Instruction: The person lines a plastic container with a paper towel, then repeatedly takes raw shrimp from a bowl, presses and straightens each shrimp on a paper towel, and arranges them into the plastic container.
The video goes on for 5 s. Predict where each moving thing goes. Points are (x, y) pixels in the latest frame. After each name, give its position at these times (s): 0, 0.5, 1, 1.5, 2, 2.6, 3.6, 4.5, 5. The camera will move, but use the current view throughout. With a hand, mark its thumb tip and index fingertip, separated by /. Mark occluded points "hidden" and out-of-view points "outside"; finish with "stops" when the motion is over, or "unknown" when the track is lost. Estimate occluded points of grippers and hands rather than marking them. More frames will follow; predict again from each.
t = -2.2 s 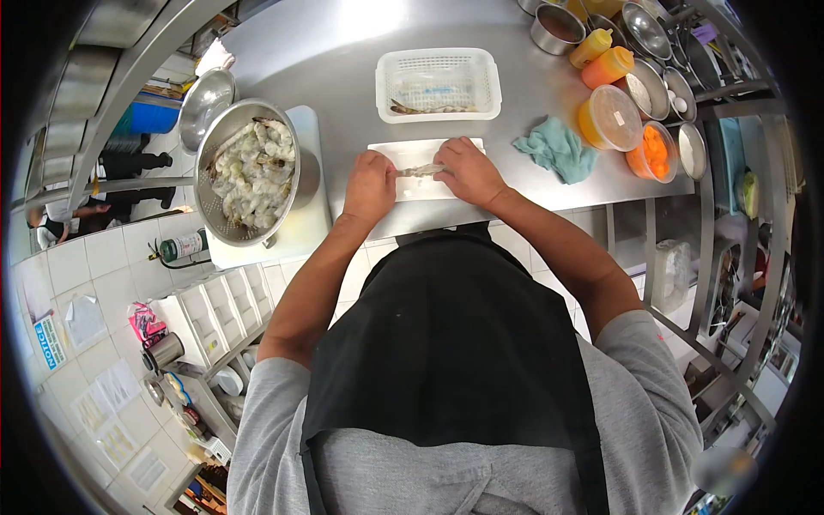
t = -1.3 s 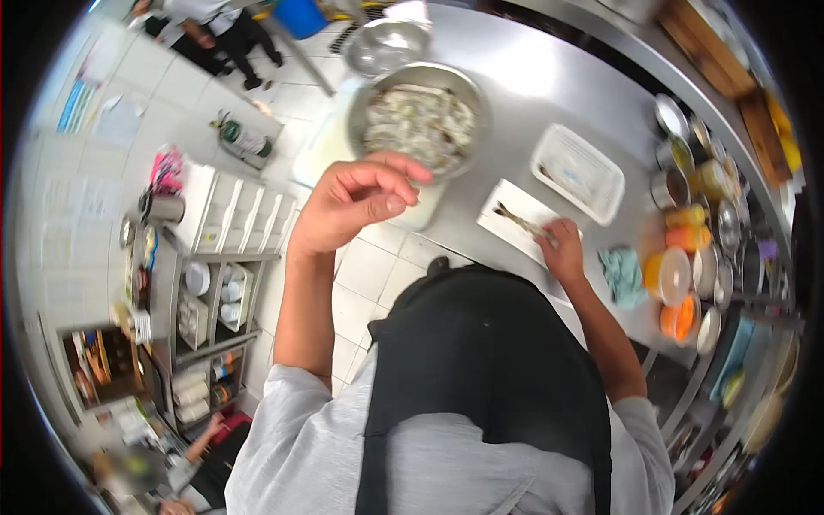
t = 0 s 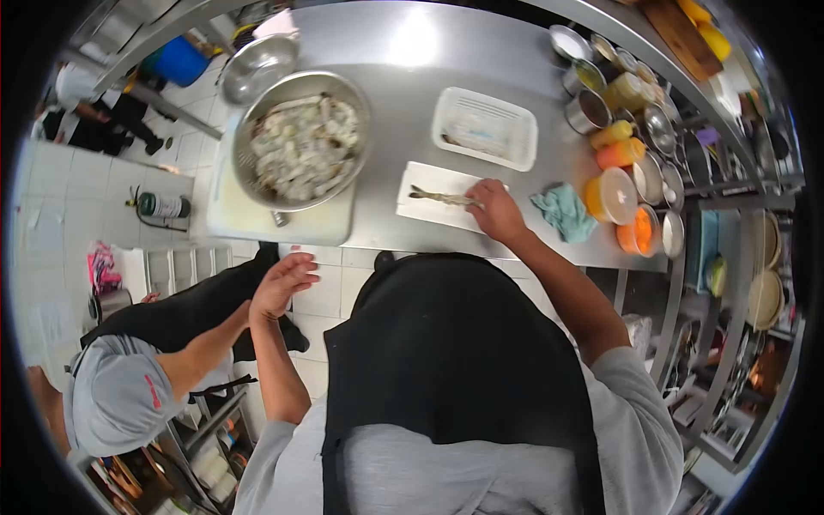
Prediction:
left hand: (306, 266)/(310, 259) (439, 201)/(440, 195) (434, 202)/(434, 197) (431, 200)/(431, 196) (429, 199)/(430, 191) (447, 205)/(447, 201) (460, 201)/(462, 199) (447, 202)/(448, 194) (424, 204)/(425, 198)
right hand: (470, 210)/(471, 198) (454, 204)/(455, 196) (445, 203)/(445, 196) (443, 203)/(443, 203) (455, 209)/(454, 203) (459, 206)/(460, 204) (472, 204)/(470, 203) (479, 204)/(479, 200) (458, 204)/(461, 201)

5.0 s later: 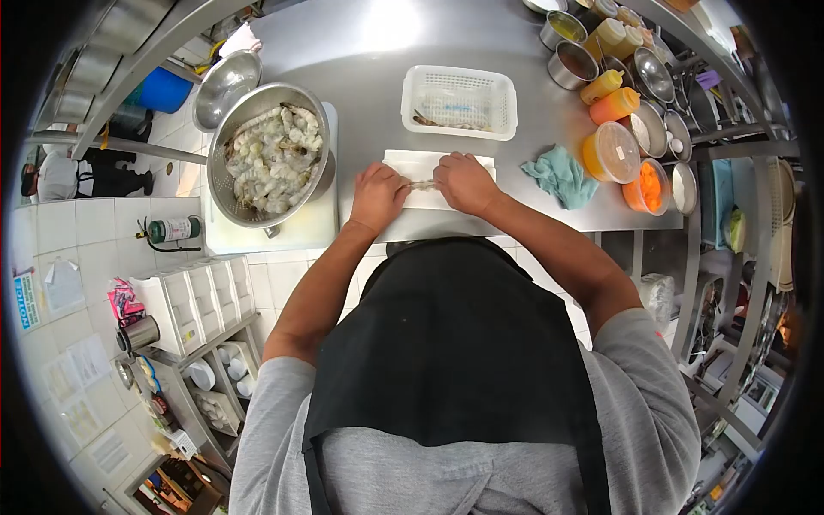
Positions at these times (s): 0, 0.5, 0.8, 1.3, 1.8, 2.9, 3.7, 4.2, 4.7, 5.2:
raw peeled shrimp: (425, 185) (424, 185) (423, 185) (431, 186) (460, 111) (453, 123) stops
raw peeled shrimp: hidden hidden hidden hidden hidden hidden hidden (294, 108) (430, 175) (435, 180)
left hand: (406, 192)/(407, 186) (405, 192)/(406, 185) (405, 191)/(406, 186) (405, 190)/(406, 186) (430, 109)/(433, 110) (220, 128)/(219, 119) (274, 145)/(273, 137) (278, 114)/(280, 96) (409, 176)/(418, 166) (420, 186)/(427, 174)
right hand: (441, 187)/(444, 183) (444, 182)/(445, 181) (444, 183)/(444, 182) (459, 188)/(455, 180) (485, 112)/(478, 108) (447, 140)/(453, 112) (462, 169)/(463, 144) (403, 146)/(394, 138) (443, 178)/(437, 170) (442, 188)/(438, 174)

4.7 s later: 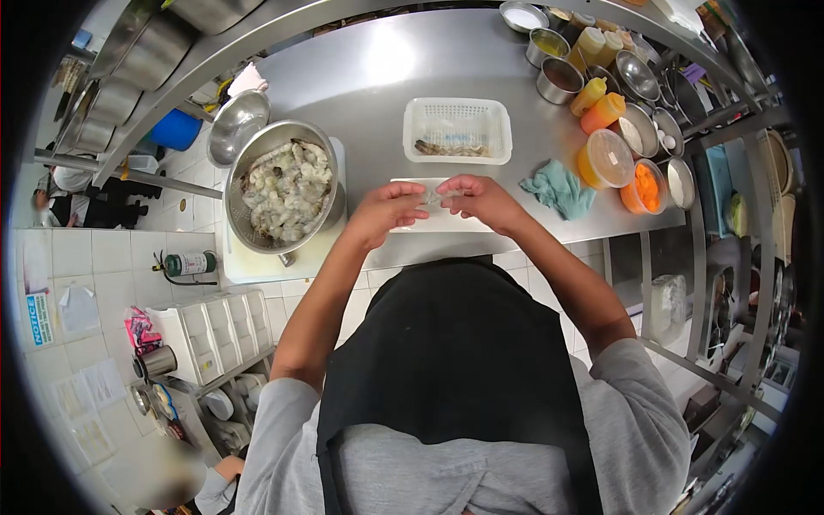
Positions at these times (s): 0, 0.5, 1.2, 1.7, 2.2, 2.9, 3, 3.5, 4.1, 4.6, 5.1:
raw peeled shrimp: (433, 198) (438, 204) (448, 211) (442, 209) (436, 206) (443, 207) (444, 207) (448, 208) (438, 207) hidden hidden
left hand: (413, 201)/(420, 191) (425, 211)/(430, 199) (452, 212)/(453, 210) (434, 214)/(434, 209) (429, 210)/(429, 207) (433, 212)/(433, 208) (433, 213)/(433, 208) (447, 214)/(445, 207) (426, 215)/(426, 206) (418, 215)/(419, 210) (408, 213)/(410, 210)
right hand: (444, 201)/(438, 193) (445, 211)/(441, 198) (466, 212)/(461, 210) (448, 213)/(448, 208) (444, 212)/(444, 209) (441, 213)/(445, 212) (442, 215)/(444, 213) (455, 211)/(455, 206) (446, 218)/(445, 206) (431, 215)/(431, 211) (417, 214)/(421, 212)

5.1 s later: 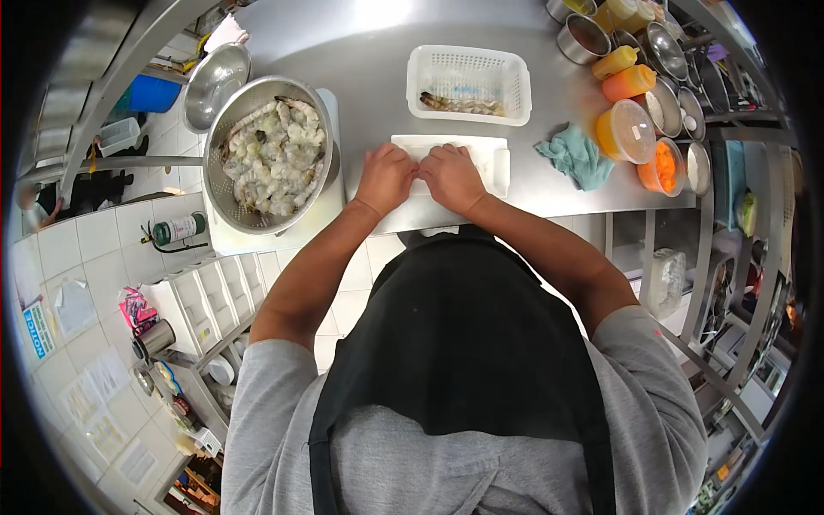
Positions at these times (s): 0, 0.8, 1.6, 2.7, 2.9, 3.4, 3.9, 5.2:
raw peeled shrimp: hidden (434, 171) (443, 175) (429, 174) (434, 174) (457, 92) (461, 102) (457, 100)
left hand: (413, 174)/(414, 171) (419, 181)/(417, 162) (455, 177)/(456, 171) (406, 178)/(409, 172) (407, 178)/(408, 172) (429, 94)/(433, 91) (428, 92)/(432, 92) (250, 138)/(246, 125)
right hand: (422, 175)/(426, 174) (457, 173)/(455, 162) (472, 176)/(470, 171) (448, 177)/(446, 172) (463, 180)/(459, 170) (491, 100)/(484, 91) (492, 101)/(485, 99) (446, 127)/(452, 118)

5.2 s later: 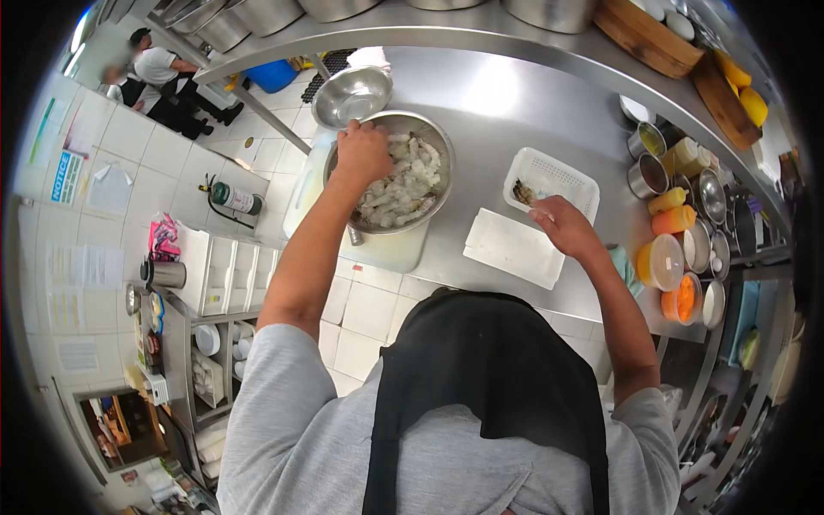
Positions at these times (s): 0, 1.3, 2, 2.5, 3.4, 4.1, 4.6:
raw peeled shrimp: hidden (516, 240) (528, 252) (525, 253) (517, 250) (524, 254) hidden
left hand: (380, 153)/(380, 141) (496, 248)/(498, 218) (522, 257)/(526, 250) (526, 259)/(529, 258) (511, 255)/(511, 250) (519, 257)/(523, 252) (502, 247)/(504, 244)
right hand: (534, 214)/(537, 209) (522, 240)/(520, 239) (532, 263)/(534, 254) (538, 265)/(535, 263) (523, 262)/(523, 257) (531, 260)/(532, 258) (510, 251)/(512, 248)

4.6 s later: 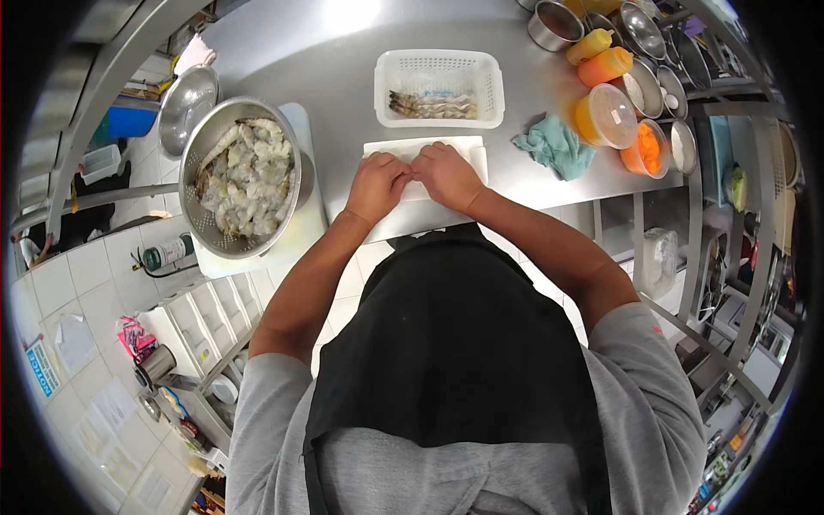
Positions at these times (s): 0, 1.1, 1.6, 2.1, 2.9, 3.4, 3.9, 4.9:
raw peeled shrimp: hidden hidden hidden (436, 175) (417, 176) (411, 177) (427, 166) (436, 88)
left hand: (406, 177)/(406, 173) (392, 181)/(392, 176) (386, 181)/(385, 181) (432, 187)/(427, 168) (390, 184)/(391, 177) (387, 184)/(389, 180) (396, 164)/(396, 159) (393, 85)/(403, 78)
right hand: (417, 176)/(418, 173) (404, 178)/(406, 175) (401, 180)/(402, 179) (456, 179)/(453, 169) (441, 183)/(442, 171) (434, 179)/(437, 177) (462, 170)/(459, 159) (468, 80)/(461, 82)

